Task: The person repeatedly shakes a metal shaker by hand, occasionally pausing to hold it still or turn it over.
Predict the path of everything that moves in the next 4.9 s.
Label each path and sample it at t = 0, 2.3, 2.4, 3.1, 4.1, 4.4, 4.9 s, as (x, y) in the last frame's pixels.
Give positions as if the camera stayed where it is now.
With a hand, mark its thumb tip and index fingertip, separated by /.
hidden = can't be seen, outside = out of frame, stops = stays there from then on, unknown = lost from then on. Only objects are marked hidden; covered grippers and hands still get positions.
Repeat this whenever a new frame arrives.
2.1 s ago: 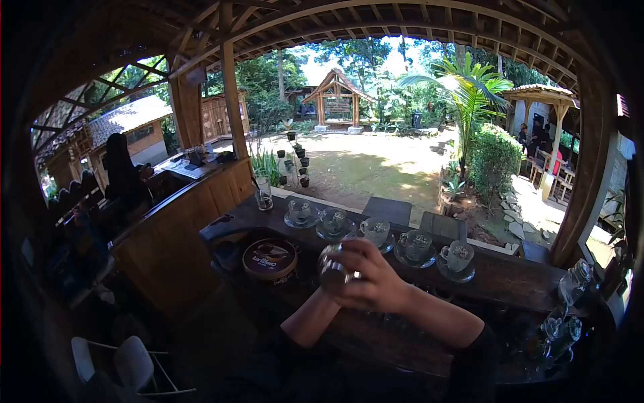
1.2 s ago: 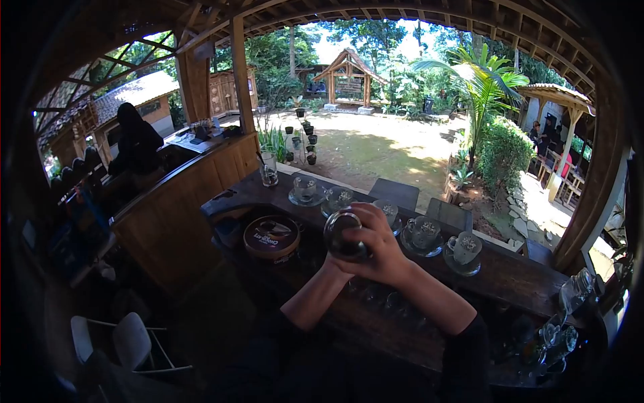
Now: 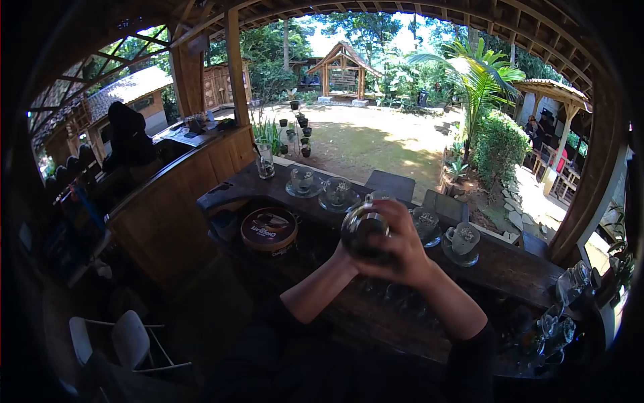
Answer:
stainless steel cocktail shaker: (366, 233) (364, 289) (362, 310) (385, 236) (565, 359) (587, 303) (573, 355)
left hand: (362, 219)/(379, 220) (356, 224)/(376, 224) (347, 230)/(373, 236) (374, 224)/(390, 220) (576, 266)/(581, 281) (569, 262)/(573, 282) (588, 263)/(595, 278)
right hand: (361, 273)/(373, 253) (358, 332)/(355, 347) (358, 367)/(348, 400) (385, 277)/(397, 261) unknown

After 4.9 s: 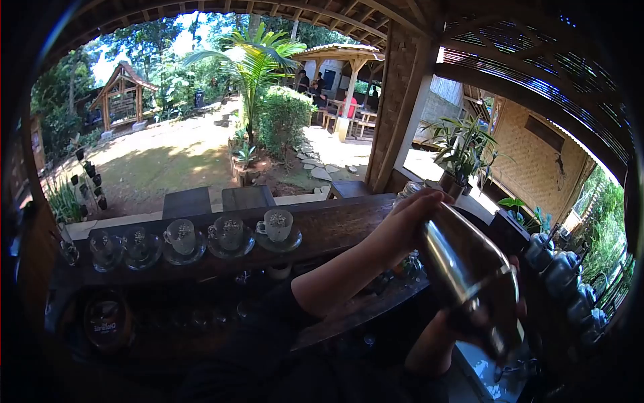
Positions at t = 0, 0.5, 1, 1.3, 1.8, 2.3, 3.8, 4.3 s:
stainless steel cocktail shaker: (471, 277) (462, 296) (474, 282) (468, 297) (473, 282) (469, 233) (442, 229) (411, 243)
left hand: (433, 198)/(446, 204) (421, 210)/(432, 212) (433, 215)/(440, 214) (430, 216)/(439, 216) (441, 213)/(443, 212) (424, 199)/(431, 206) (406, 200)/(412, 201) (363, 212)/(374, 209)
right hand: (448, 303)/(522, 297) (426, 300)/(519, 275) (437, 266)/(517, 274) (435, 282)/(516, 280) (443, 266)/(514, 270) (444, 258)/(514, 270) (424, 244)/(473, 226) (394, 256)/(441, 226)

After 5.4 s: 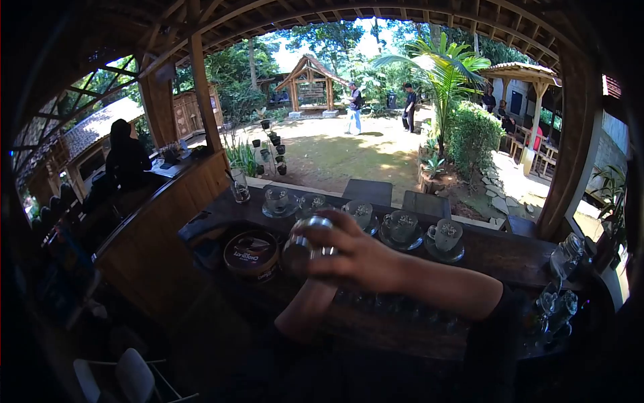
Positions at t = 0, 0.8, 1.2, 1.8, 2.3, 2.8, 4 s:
stainless steel cocktail shaker: (309, 245) (307, 283) (302, 286) (316, 223) (315, 263) (304, 287) (307, 265)
left hand: (310, 240)/(330, 232) (290, 220)/(300, 210) (302, 225)/(319, 211) (320, 212)/(334, 202) (314, 223)/(334, 211) (304, 219)/(324, 212) (312, 226)/(332, 214)
right hand: (325, 278)/(303, 272) (324, 323)/(303, 361) (317, 328)/(288, 352) (318, 268)/(292, 254) (323, 293)/(294, 295) (314, 315)/(285, 349) (314, 296)/(293, 303)

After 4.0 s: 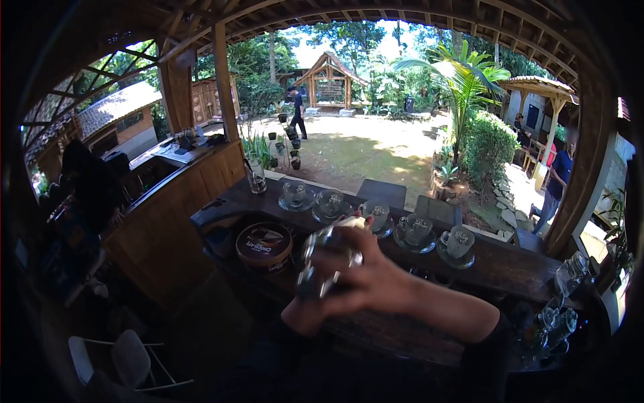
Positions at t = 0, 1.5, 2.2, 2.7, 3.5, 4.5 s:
stainless steel cocktail shaker: (329, 259) (332, 258) (328, 302) (334, 277) (327, 302) (347, 237)
left hand: (334, 221)/(355, 211) (319, 227)/(340, 220) (316, 225)/(338, 217) (324, 226)/(347, 217) (318, 230)/(342, 228) (326, 233)/(342, 226)
right hand: (334, 290)/(317, 295) (339, 299)/(336, 304) (336, 340)/(328, 374) (339, 305)/(326, 327) (334, 342)/(319, 376) (335, 278)/(343, 260)

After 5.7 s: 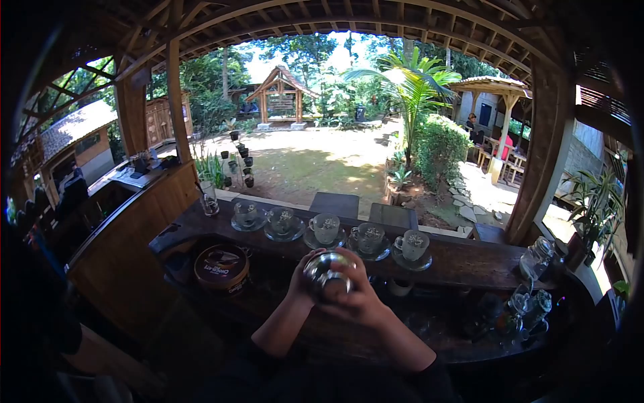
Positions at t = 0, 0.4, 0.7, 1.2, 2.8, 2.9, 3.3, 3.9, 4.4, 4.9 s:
stainless steel cocktail shaker: (328, 276) (504, 323) (520, 366) (525, 347) (514, 328) (535, 302) (517, 332) (529, 306) (505, 341) (506, 349)
left hand: (310, 257)/(324, 251) (481, 262)/(492, 259) (517, 298)/(533, 287) (516, 283)/(524, 282) (512, 259)/(527, 261) (515, 259)/(520, 265) (513, 265)/(530, 266) (502, 277)/(508, 277) (505, 281)/(516, 280) (520, 269)/(532, 271)
right hand: (327, 313)/(342, 287) (470, 323)/(532, 330) (514, 317)/(565, 346) (501, 336)/(561, 368) (516, 374)/(537, 333) (515, 319)/(554, 319) (511, 380)/(544, 336) (504, 317)/(553, 319) (486, 359)/(530, 356) (509, 368)/(538, 345)

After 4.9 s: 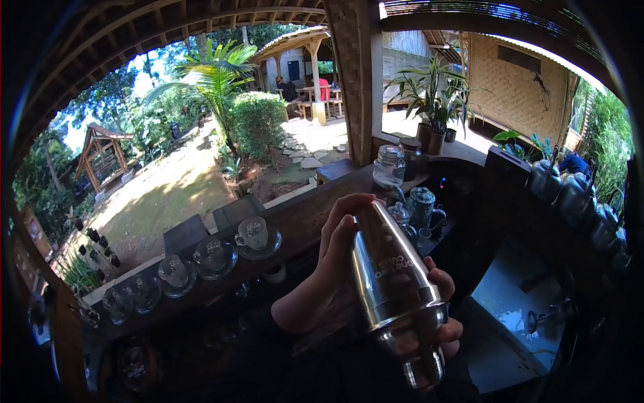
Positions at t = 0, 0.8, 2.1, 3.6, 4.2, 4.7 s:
stainless steel cocktail shaker: (394, 287) (434, 261) (441, 276) (389, 225) (387, 258) (380, 310)
left hand: (349, 203)/(369, 194) (387, 208)/(395, 193) (388, 213)/(400, 196) (339, 210)/(354, 204) (334, 221)/(349, 208) (330, 232)/(347, 211)
right hand: (414, 302)/(432, 260) (468, 296)/(474, 238) (443, 312)/(481, 261) (366, 259)/(437, 248) (365, 294)/(432, 271) (376, 343)/(424, 309)

